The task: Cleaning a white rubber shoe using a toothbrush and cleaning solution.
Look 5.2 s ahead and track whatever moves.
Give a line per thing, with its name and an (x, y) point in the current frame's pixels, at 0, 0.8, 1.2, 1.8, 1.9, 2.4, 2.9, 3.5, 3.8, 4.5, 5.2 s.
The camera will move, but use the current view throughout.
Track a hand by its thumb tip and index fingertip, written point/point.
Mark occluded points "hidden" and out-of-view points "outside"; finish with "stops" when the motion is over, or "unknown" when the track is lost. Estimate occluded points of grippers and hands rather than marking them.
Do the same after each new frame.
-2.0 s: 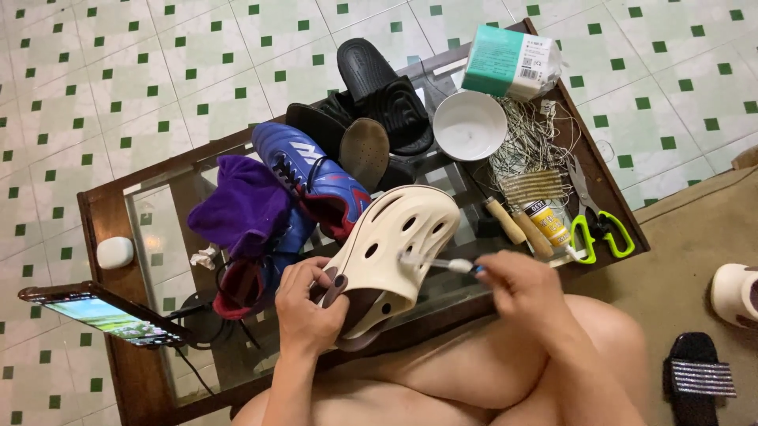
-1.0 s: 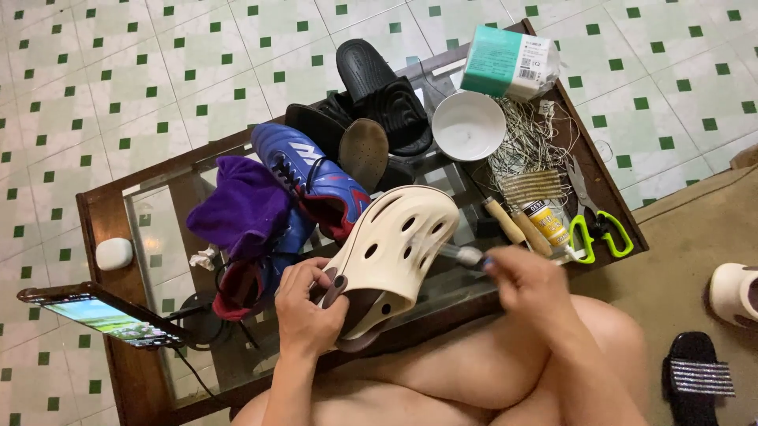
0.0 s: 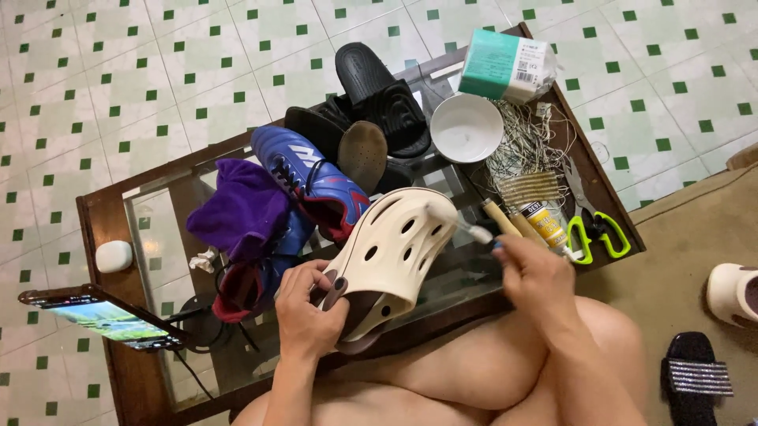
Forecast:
white and blue toothbrush: (480, 234) (455, 258) (468, 248) (434, 291) (468, 248) (481, 236) (433, 287) (488, 223) (424, 284) (485, 222) (444, 250)
right hand: (503, 255)/(499, 239) (479, 276)/(476, 268) (492, 272)/(489, 271) (462, 303)/(456, 301) (493, 271)/(487, 256) (504, 258)/(501, 244) (472, 298)/(453, 289) (502, 251)/(499, 242) (452, 290)/(447, 284) (505, 243)/(504, 240) (470, 268)/(463, 259)

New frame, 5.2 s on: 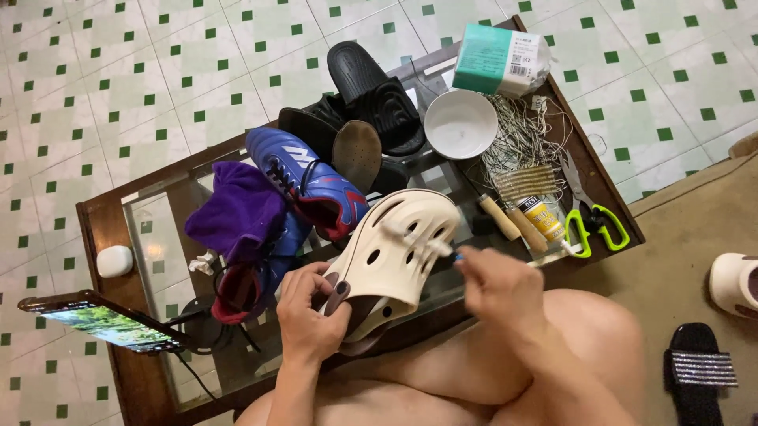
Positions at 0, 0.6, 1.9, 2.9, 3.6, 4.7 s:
white and blue toothbrush: (441, 247) (479, 226) (459, 265) (476, 239) (478, 242) (469, 253)
right hand: (467, 265)/(460, 255) (501, 243)/(498, 236) (484, 275)/(475, 271) (500, 254)/(494, 245) (500, 254)/(495, 243) (491, 261)/(483, 256)

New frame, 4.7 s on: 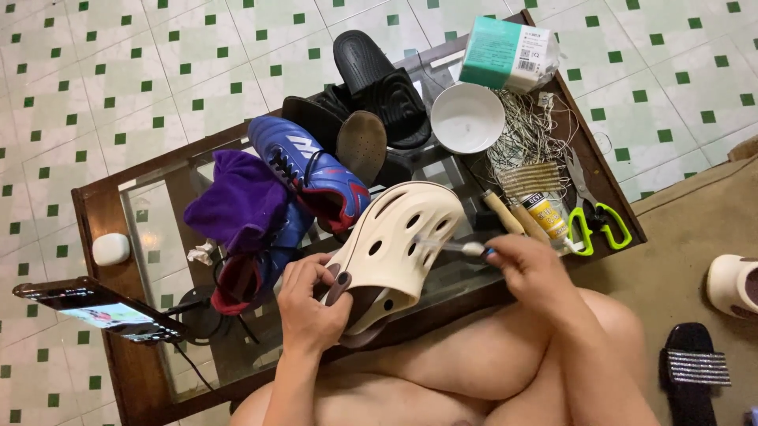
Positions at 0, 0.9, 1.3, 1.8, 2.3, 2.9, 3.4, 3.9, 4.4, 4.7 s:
white and blue toothbrush: (473, 248) (481, 239) (491, 223) (459, 270) (479, 239) (457, 267) (490, 225) (469, 255) (459, 260) (457, 272)
right hand: (494, 258)/(487, 252) (504, 253)/(499, 240) (512, 241)/(505, 235) (478, 272)/(474, 270) (499, 255)/(497, 250) (480, 276)/(473, 272) (505, 238)/(498, 234) (493, 266)/(482, 261) (480, 271)/(479, 272) (480, 277)/(472, 274)

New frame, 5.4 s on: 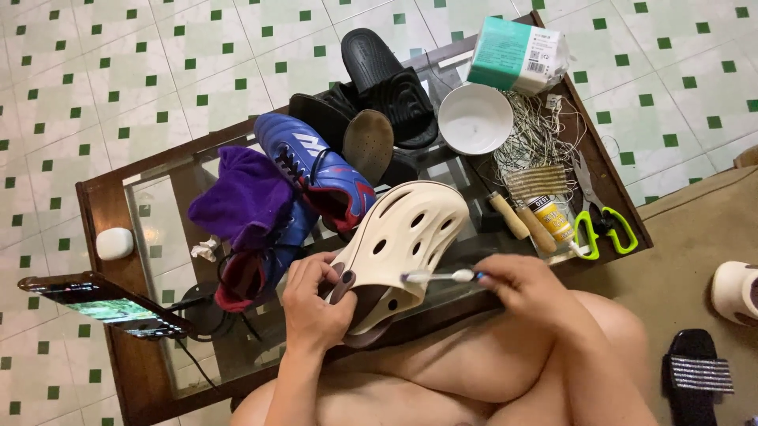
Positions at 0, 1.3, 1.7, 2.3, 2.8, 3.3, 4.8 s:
white and blue toothbrush: (462, 276) (491, 233) (487, 237) (487, 237) (470, 265) (477, 246) (495, 225)
right hand: (481, 280)/(477, 278) (512, 249)/(510, 243) (510, 254)/(502, 244) (506, 254)/(506, 250) (491, 269)/(482, 265) (498, 261)/(501, 267) (515, 244)/(511, 228)

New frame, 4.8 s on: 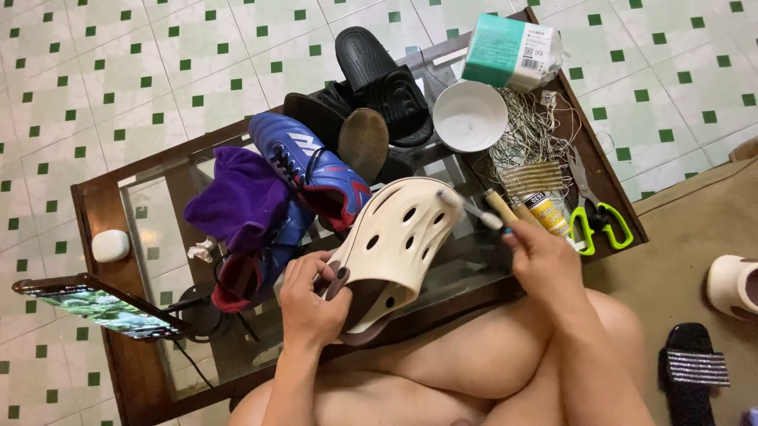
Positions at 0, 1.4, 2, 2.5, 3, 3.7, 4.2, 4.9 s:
white and blue toothbrush: (490, 221) (479, 238) (454, 272) (456, 266) (468, 243) (450, 268) (477, 230) (457, 255)
right hand: (511, 240)/(506, 225) (497, 254)/(502, 256) (474, 278)/(473, 282) (478, 274)/(474, 274) (491, 260)/(489, 262) (471, 278)/(475, 284) (497, 249)/(497, 251) (479, 270)/(489, 278)

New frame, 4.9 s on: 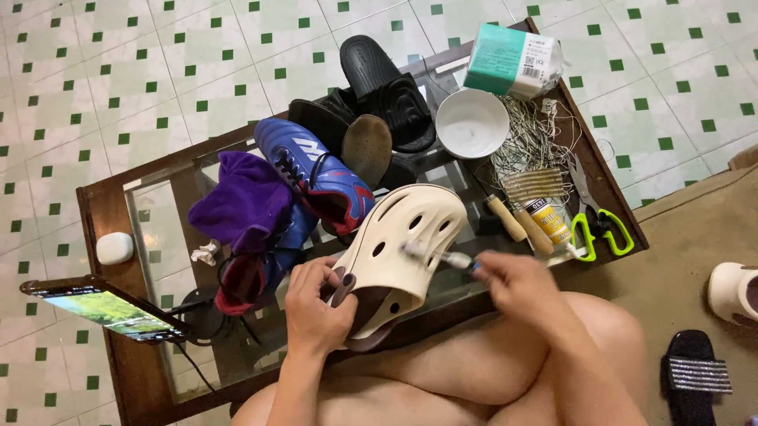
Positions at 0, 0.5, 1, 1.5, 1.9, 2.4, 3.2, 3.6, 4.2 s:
cream rubber clog: (392, 263) (393, 262) (392, 262) (391, 261) (390, 261) (392, 261) (391, 257) (393, 260) (389, 279)
white and blue toothbrush: (459, 260) (493, 225) (464, 272) (486, 240) (462, 276) (450, 275) (470, 250) (498, 223) (467, 267)
left hand: (343, 295)/(336, 292) (344, 293)/(336, 292) (344, 295)/(336, 291) (343, 294)/(335, 290) (342, 294)/(335, 290) (343, 293)/(335, 291) (351, 296)/(343, 275) stops
right hand: (482, 275)/(491, 283) (507, 252)/(504, 243) (484, 279)/(479, 281) (508, 254)/(503, 242) (486, 288)/(482, 295) (473, 287)/(472, 289) (496, 267)/(489, 266) (513, 253)/(508, 247) (490, 283)/(502, 291)

